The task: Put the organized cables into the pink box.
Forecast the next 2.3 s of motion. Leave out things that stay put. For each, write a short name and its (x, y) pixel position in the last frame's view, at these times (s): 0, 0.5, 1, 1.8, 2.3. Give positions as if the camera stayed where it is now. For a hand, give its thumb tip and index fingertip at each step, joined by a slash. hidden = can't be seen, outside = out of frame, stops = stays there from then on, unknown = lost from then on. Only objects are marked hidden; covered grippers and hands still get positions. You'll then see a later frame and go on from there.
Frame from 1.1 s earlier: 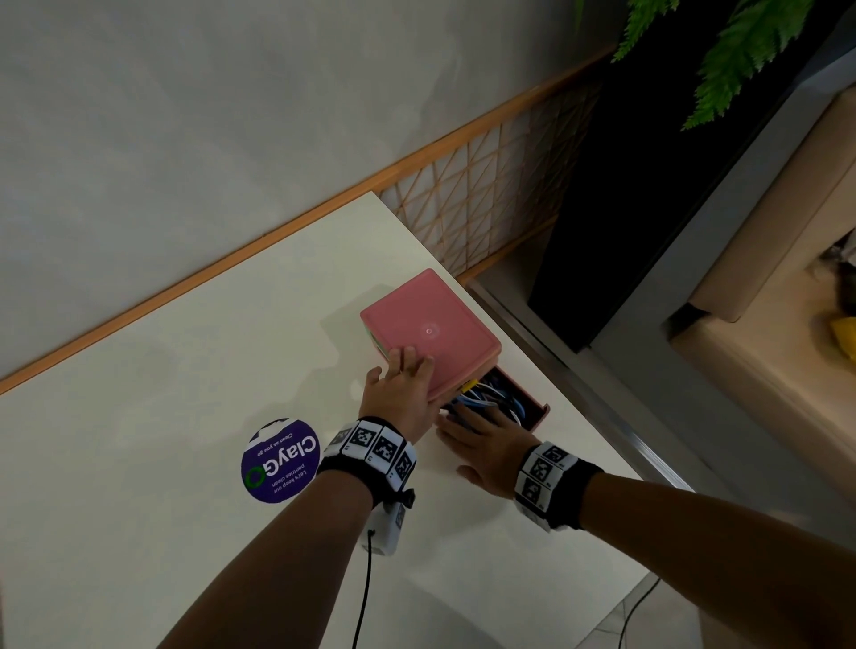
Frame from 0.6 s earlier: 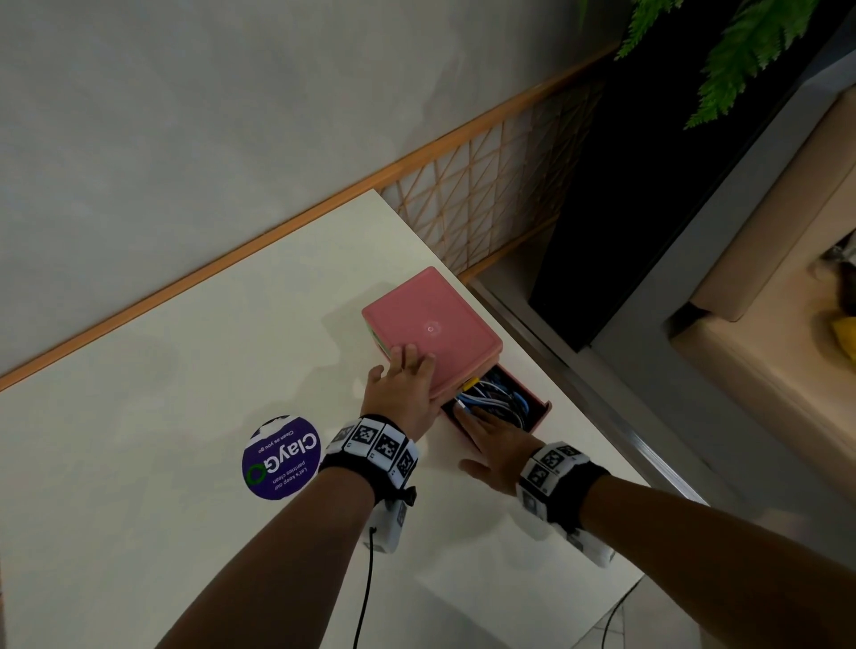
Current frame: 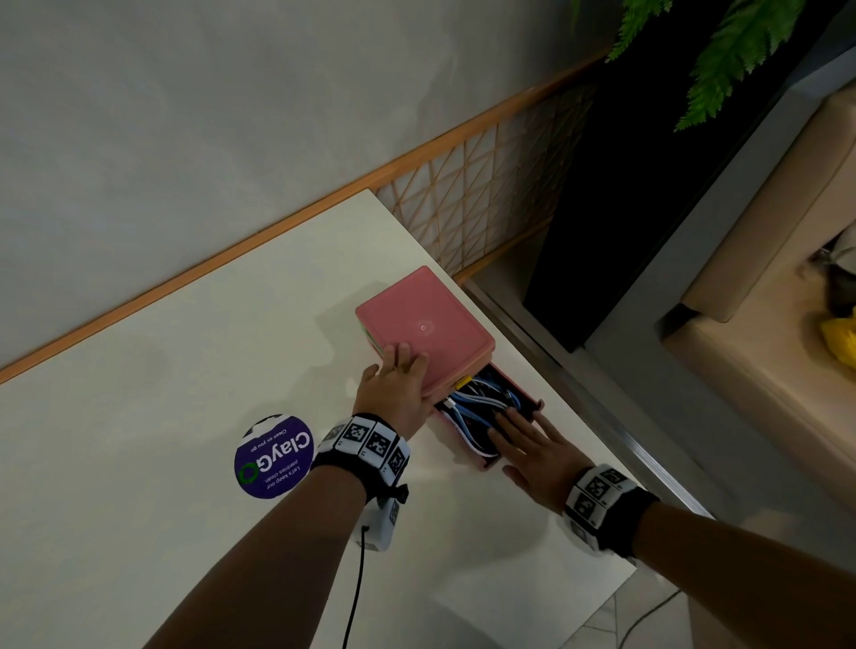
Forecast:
left hand: (443, 387)/(423, 354) (440, 390)/(420, 354) (441, 390)/(421, 354) (452, 384)/(442, 337) (449, 381)/(441, 346)
right hand: (504, 456)/(503, 445) (479, 453)/(489, 455) (464, 449)/(474, 401) (512, 387)/(529, 389) (490, 384)/(507, 393)

